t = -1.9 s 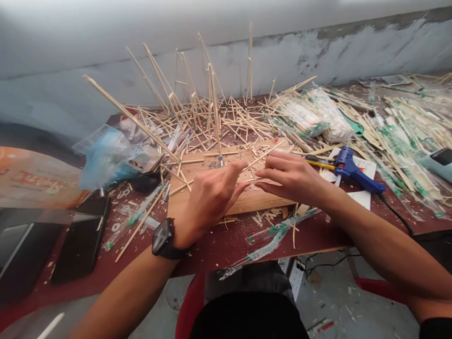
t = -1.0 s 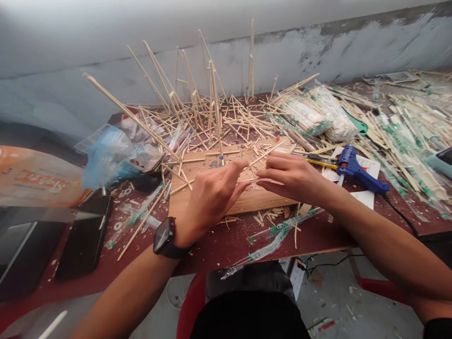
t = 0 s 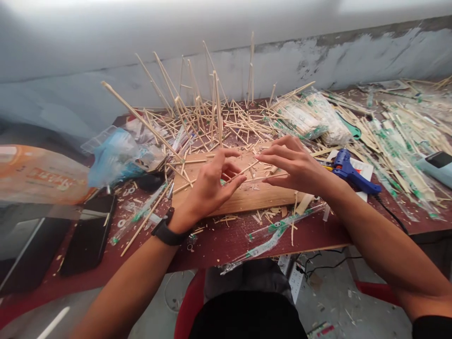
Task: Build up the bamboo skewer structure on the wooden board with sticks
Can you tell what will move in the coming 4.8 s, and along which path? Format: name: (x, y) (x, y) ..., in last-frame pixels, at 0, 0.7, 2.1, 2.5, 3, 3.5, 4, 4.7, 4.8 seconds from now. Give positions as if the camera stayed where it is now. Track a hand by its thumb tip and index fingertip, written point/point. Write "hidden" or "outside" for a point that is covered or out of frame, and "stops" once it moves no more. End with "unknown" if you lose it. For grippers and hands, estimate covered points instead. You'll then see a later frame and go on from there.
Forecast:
V-shaped bamboo skewer frame: (257, 170) (256, 176) (266, 179) (266, 179) (265, 179) (264, 182) (262, 182) (252, 169) (252, 166)
left hand: (244, 178)/(241, 158) (245, 180)/(242, 163) (237, 191)/(237, 178) (236, 194)/(241, 181) (236, 192)/(242, 178) (235, 189)/(243, 175) (241, 188)/(250, 175) (243, 182)/(247, 161) (242, 179)/(242, 158)
right hand: (262, 177)/(251, 162) (257, 183)/(250, 172) (283, 142)/(279, 145) (280, 154)/(279, 158) (279, 154)/(281, 159) (283, 155)/(284, 159) (267, 174)/(268, 175) (259, 169)/(262, 174) (260, 166)/(263, 171)

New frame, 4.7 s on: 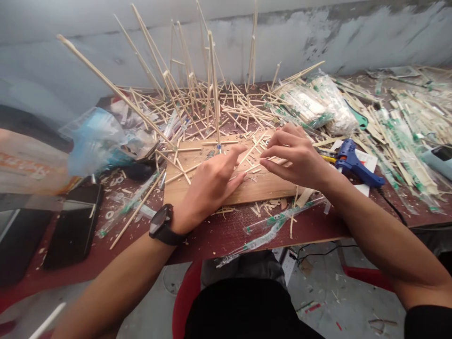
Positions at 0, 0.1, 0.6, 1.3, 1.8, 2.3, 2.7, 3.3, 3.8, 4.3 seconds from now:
V-shaped bamboo skewer frame: (251, 158) (252, 154) (254, 146) (256, 146) (262, 149) (261, 152) (261, 153) (260, 158) stops
left hand: (242, 172)/(246, 150) (240, 169)/(241, 146) (244, 163)/(232, 143) (252, 167)/(228, 144) (258, 172)/(236, 148) (260, 173)/(235, 149) (259, 173)/(235, 149) (257, 175)/(236, 149) (260, 175)/(238, 149) (259, 176)/(243, 150)
right hand: (260, 159)/(262, 164) (262, 155)/(264, 160) (258, 145)/(266, 162) (263, 150)/(269, 157) (251, 165)/(256, 166) (251, 166)/(256, 168) (251, 168)/(257, 169) (268, 142)/(272, 151) (251, 168)/(258, 167) (250, 169)/(256, 168)

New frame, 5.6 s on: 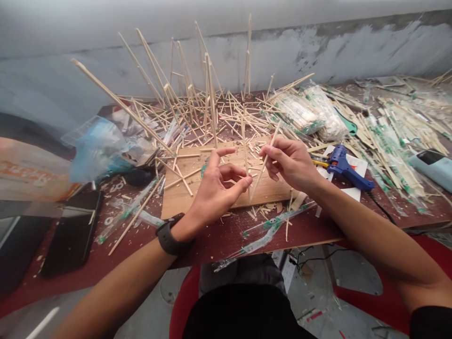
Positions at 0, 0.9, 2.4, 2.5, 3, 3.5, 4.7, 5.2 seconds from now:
V-shaped bamboo skewer frame: (256, 159) (262, 150) (267, 143) (268, 143) (270, 142) (270, 136) (260, 167) (258, 165)
left hand: (253, 180)/(236, 155) (254, 191)/(242, 158) (245, 177)/(232, 155) (244, 176)/(233, 155) (243, 176)/(232, 154) (239, 173)/(230, 151) (251, 183)/(242, 153) (248, 181)/(239, 153)
right hand: (262, 147)/(262, 157) (273, 133)/(272, 143) (287, 126)/(278, 134) (293, 122)/(280, 128) (346, 88)/(319, 93) (307, 130)/(284, 101) (271, 186)/(266, 138) (275, 181)/(268, 136)

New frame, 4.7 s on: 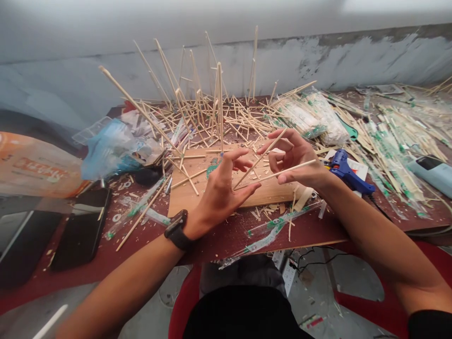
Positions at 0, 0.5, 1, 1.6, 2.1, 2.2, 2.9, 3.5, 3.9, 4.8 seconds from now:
V-shaped bamboo skewer frame: (266, 168) (264, 166) (257, 168) (252, 178) (252, 183) stops
left hand: (256, 183)/(249, 154) (253, 181)/(246, 154) (247, 180)/(246, 155) (239, 185)/(244, 162) (240, 192)/(246, 163) (241, 192)/(247, 163) (272, 224)/(245, 201) unknown
right hand: (276, 186)/(272, 141) (280, 181)/(274, 139) (290, 175)/(275, 119) (266, 187)/(252, 153) (267, 194)/(252, 165) (267, 195)/(252, 164) (269, 158)/(260, 151) (268, 156)/(260, 148) (285, 137)/(282, 131) (296, 128)/(293, 128)

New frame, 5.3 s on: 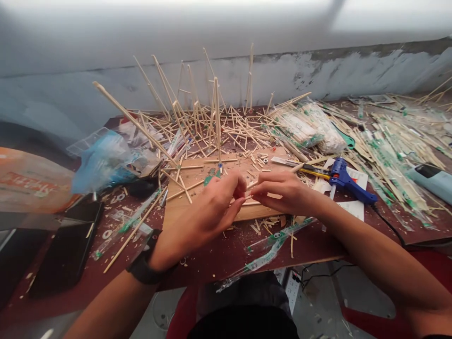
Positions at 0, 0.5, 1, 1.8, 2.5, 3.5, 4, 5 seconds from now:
V-shaped bamboo skewer frame: (250, 196) (247, 196) (240, 187) (244, 180) (207, 181) stops
short bamboo crosspiece: (239, 196) (239, 196) (239, 196) (247, 192) (253, 189) (252, 192) (251, 190) (248, 190)
left hand: (240, 197)/(243, 197) (227, 180)/(229, 176) (209, 162)/(198, 160) (229, 178)/(228, 169) (248, 193)/(247, 176) (248, 197)/(241, 191) (249, 194)/(244, 188) (247, 192)/(245, 179)
right hand: (252, 197)/(251, 198) (261, 206)/(250, 184) (257, 194)/(250, 175) (252, 178)/(252, 176) (255, 184)/(261, 193) (258, 184)/(264, 190) (254, 189)/(256, 194) (293, 161)/(298, 163)

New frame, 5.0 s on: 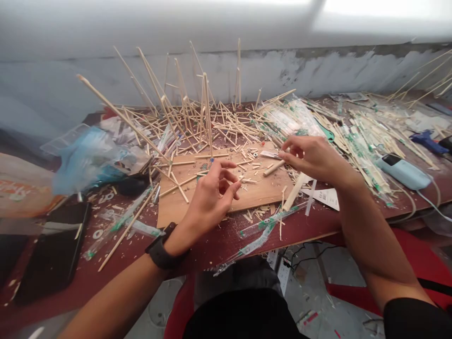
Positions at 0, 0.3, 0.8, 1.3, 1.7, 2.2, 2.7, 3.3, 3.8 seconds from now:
short bamboo crosspiece: (239, 182) (237, 181) (235, 179) (231, 177) (238, 180) (240, 181) (244, 180) hidden hidden
blue hot glue gun: (327, 171) (327, 171) (335, 171) (340, 168) (339, 169) (338, 170) stops
yellow utility knife: (300, 164) (300, 164) (300, 164) (300, 164) (301, 158) (315, 147) (259, 174) (250, 174) (253, 174)
left hand: (238, 183)/(236, 171) (236, 182)/(240, 169) (238, 184)/(241, 175) (234, 178)/(237, 164) (238, 181)/(236, 167) (241, 179)/(236, 166) (250, 184)/(251, 194) (252, 176)/(250, 192) (254, 180)/(252, 191)
right hand: (280, 154)/(284, 155) (327, 160)/(329, 160) (328, 177)/(330, 173) (335, 171)/(333, 166) (299, 164)/(296, 161) (294, 145)/(299, 146) (245, 177)/(248, 174) (249, 179)/(256, 180) (248, 181)/(261, 177)

